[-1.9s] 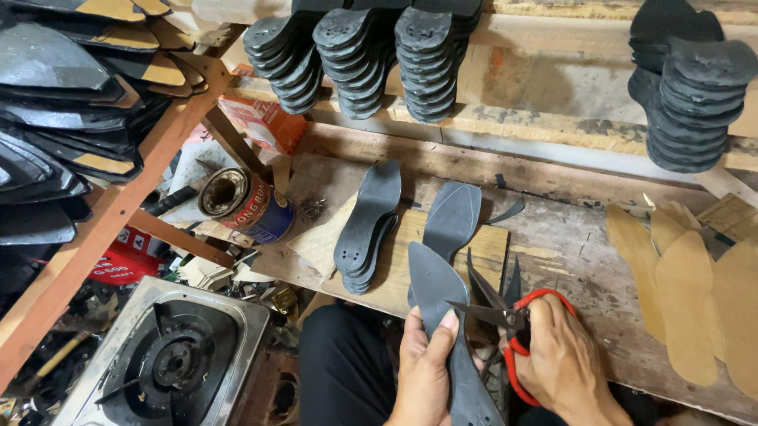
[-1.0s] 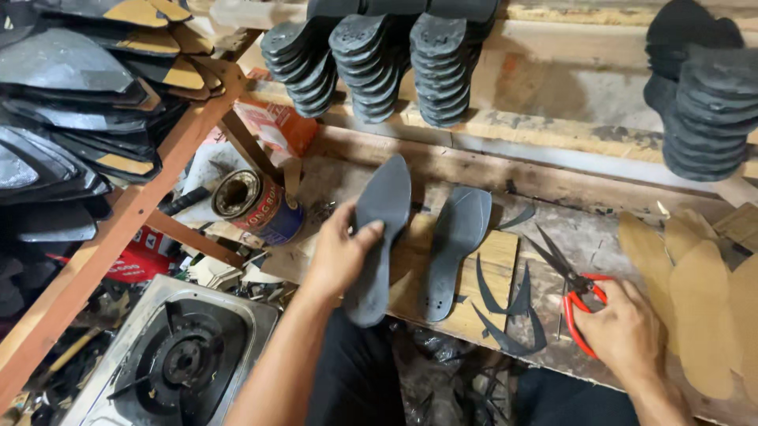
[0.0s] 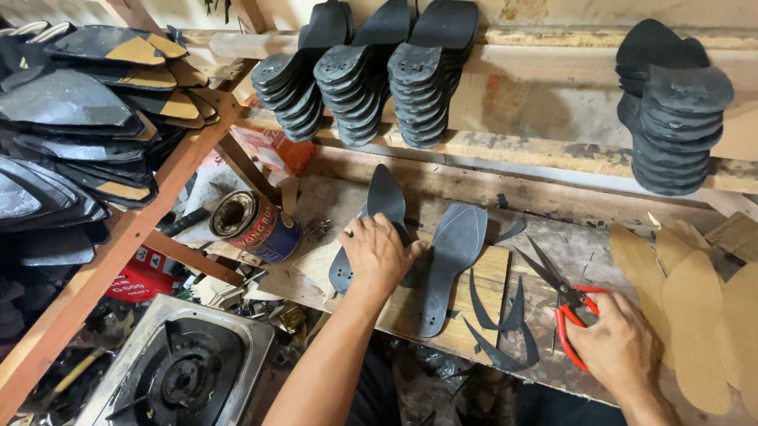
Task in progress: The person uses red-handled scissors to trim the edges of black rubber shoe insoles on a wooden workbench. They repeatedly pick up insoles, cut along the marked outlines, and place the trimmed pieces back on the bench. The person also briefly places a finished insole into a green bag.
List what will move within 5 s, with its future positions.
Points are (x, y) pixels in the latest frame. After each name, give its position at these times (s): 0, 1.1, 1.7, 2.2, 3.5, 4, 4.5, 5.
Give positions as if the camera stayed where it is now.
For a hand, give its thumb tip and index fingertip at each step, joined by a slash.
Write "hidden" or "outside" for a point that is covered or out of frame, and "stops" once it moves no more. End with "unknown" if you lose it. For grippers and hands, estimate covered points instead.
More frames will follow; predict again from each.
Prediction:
red-handled scissors: (568, 296) (571, 295) (581, 298) (594, 297) (462, 396) (464, 401) (456, 400) (467, 411)
black rubber insole: (448, 267) (448, 267) (447, 263) (444, 297) (410, 373) (406, 372) (403, 381) (407, 385)
left hand: (427, 246)/(380, 229) (375, 279)/(344, 252) (460, 259)/(428, 220) (447, 259)/(446, 248) (398, 340)/(401, 325) (398, 339)/(399, 322) (394, 334)/(391, 309) (398, 340)/(395, 315)
right hand: (553, 315)/(585, 295) (557, 313)/(586, 293) (562, 314)/(595, 311) (570, 309)/(600, 308) (460, 405)/(450, 375) (458, 413)/(446, 385) (453, 423)/(446, 398) outside/(451, 396)

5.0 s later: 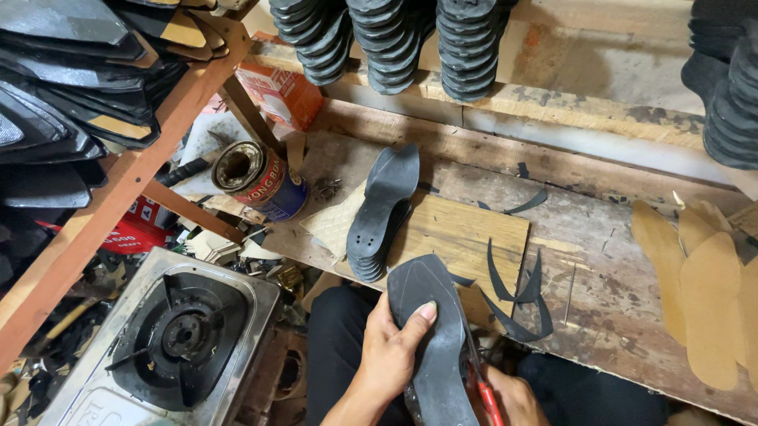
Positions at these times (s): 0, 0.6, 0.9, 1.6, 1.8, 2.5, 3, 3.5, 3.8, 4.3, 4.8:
red-handled scissors: (480, 376) (479, 374) (480, 377) (484, 371) (486, 367) (489, 377) (491, 376) (493, 374) (495, 367) (501, 362) (509, 366)
black rubber insole: (434, 351) (436, 359) (434, 361) (434, 362) (437, 365) (434, 387) (435, 390) (437, 390) (437, 386) (438, 385) (425, 395)
left hand: (431, 307)/(425, 281) (438, 315)/(436, 292) (437, 317)/(436, 294) (443, 323)/(446, 296) (448, 322)/(451, 295) (454, 346)/(460, 320) (456, 352)/(463, 325) (458, 356)/(465, 329) (460, 356)/(466, 326) (463, 356)/(471, 326) (457, 367)/(469, 341)
right hand: (481, 391)/(464, 362) (478, 402)/(467, 380) (482, 392)/(476, 398) (475, 400)/(484, 397) (475, 395)/(483, 390) (480, 412)/(482, 402) (482, 409)/(487, 400) (484, 406)/(480, 395) (484, 402)/(478, 395) (490, 397)/(490, 398) (506, 407)/(516, 405)

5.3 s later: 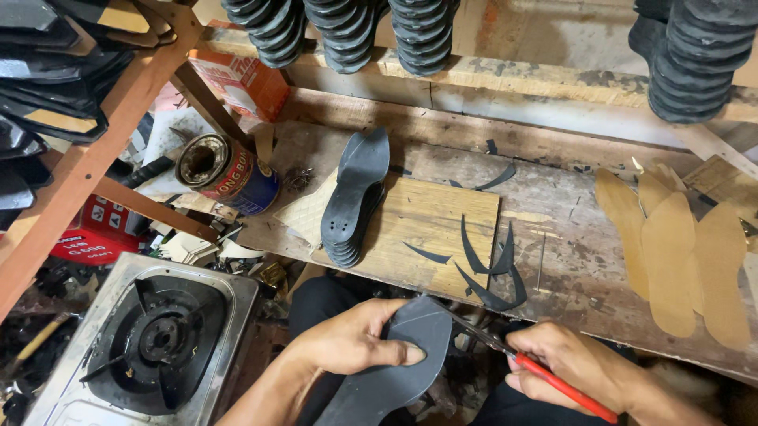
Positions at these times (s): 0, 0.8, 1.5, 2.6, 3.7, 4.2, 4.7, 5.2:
red-handled scissors: (500, 347) (479, 340) (479, 345) (480, 353) (474, 346) (477, 338) (479, 347) (471, 350)
black rubber insole: (386, 381) (357, 272) (355, 273) (372, 282) (380, 284) (389, 287) (393, 294) (393, 309)
left hand: (418, 359)/(439, 332) (418, 285)/(413, 270) (416, 297)/(416, 286) (428, 316)/(428, 312) (424, 317)/(418, 297) (429, 325)/(422, 300) (434, 336)/(430, 310) (429, 322)/(429, 314)
right hand: (513, 384)/(534, 368) (470, 369)/(478, 362) (477, 381)/(487, 376) (482, 384)/(493, 379) (471, 373)/(488, 374) (476, 375)/(492, 378) (478, 373)/(456, 357) (463, 378)/(464, 363)

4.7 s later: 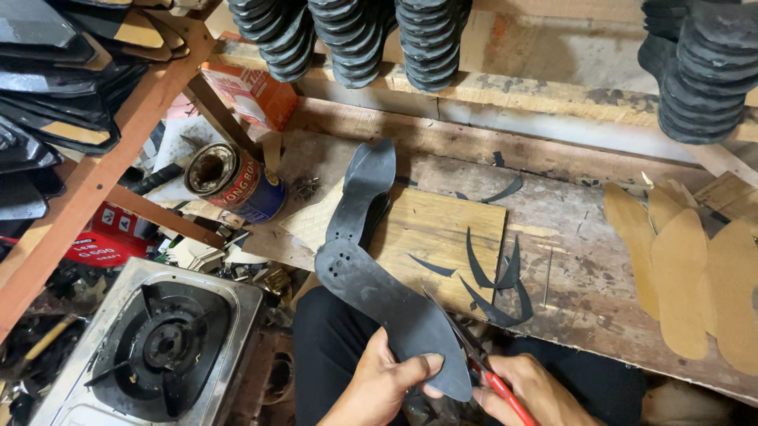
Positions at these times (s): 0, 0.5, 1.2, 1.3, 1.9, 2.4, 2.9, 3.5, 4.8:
red-handled scissors: (483, 369) (475, 371) (482, 364) (488, 339) (537, 286) (495, 312) (465, 331) (468, 344) (531, 229)
black rubber insole: (396, 312) (395, 328) (393, 331) (386, 324) (458, 383) (430, 332) (429, 323) (427, 330) hidden
left hand: (437, 357)/(433, 329) (431, 342)/(432, 333) (428, 349)/(432, 339) (418, 337)/(425, 328) (391, 340)/(428, 326) (420, 306)/(417, 287) (417, 300)/(409, 276) (416, 308)/(406, 277) (385, 213)/(347, 173)
right hand: (481, 396)/(459, 378) (466, 401)/(467, 386) (482, 399)/(493, 403) (480, 376)/(503, 395) (520, 318)/(533, 331) (479, 339)/(486, 342) (473, 359)/(478, 330) (475, 371)/(472, 350) (531, 254)/(553, 241)

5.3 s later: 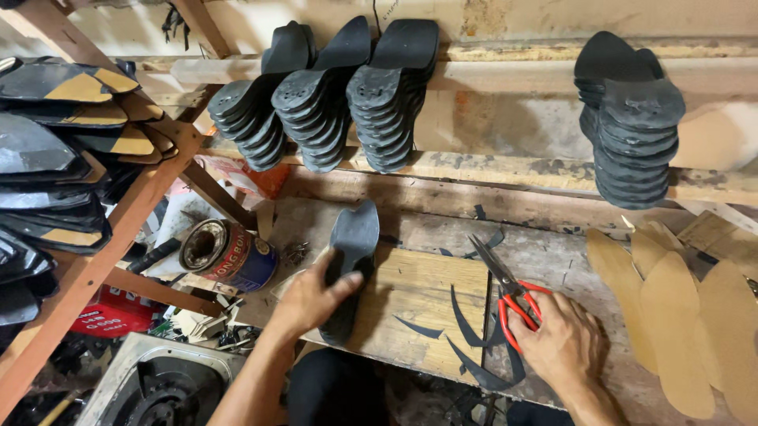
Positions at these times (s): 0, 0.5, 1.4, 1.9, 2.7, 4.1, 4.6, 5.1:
red-handled scissors: (509, 288) (519, 281) (521, 281) (518, 280) (516, 284) (494, 302) hidden hidden
stack of black rubber insoles: (347, 270) (355, 274) (373, 277) (361, 290) (405, 288) hidden hidden hidden
left hand: (354, 282)/(325, 252) (370, 273)/(330, 246) (387, 296)/(352, 239) (388, 301)/(341, 254) (401, 323)/(383, 259) (586, 129)/(591, 129) unknown
right hand: (513, 311)/(531, 295) (523, 310)/(543, 299) (517, 314)/(539, 302) (517, 314)/(537, 304) (521, 314)/(540, 303) (577, 328)/(598, 316) outside outside

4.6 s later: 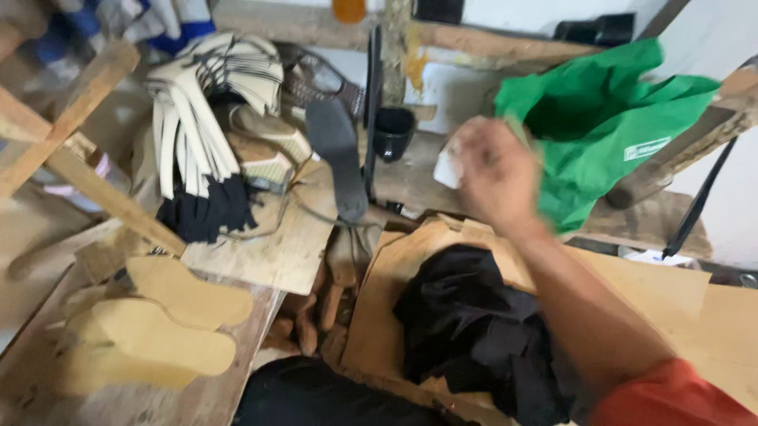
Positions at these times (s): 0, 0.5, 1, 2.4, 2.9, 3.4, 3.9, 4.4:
green fabric bag: (598, 128) (583, 149) (562, 159) (579, 162) (572, 168) (499, 189) hidden hidden
red utility knife: hidden hidden hidden hidden hidden hidden (339, 257) outside
right hand: (448, 151)/(450, 139) (538, 205)/(538, 178) (534, 225)/(530, 208) (514, 176)/(514, 167) (507, 167)/(496, 150) (435, 233)/(429, 213) (339, 274)/(326, 268) outside

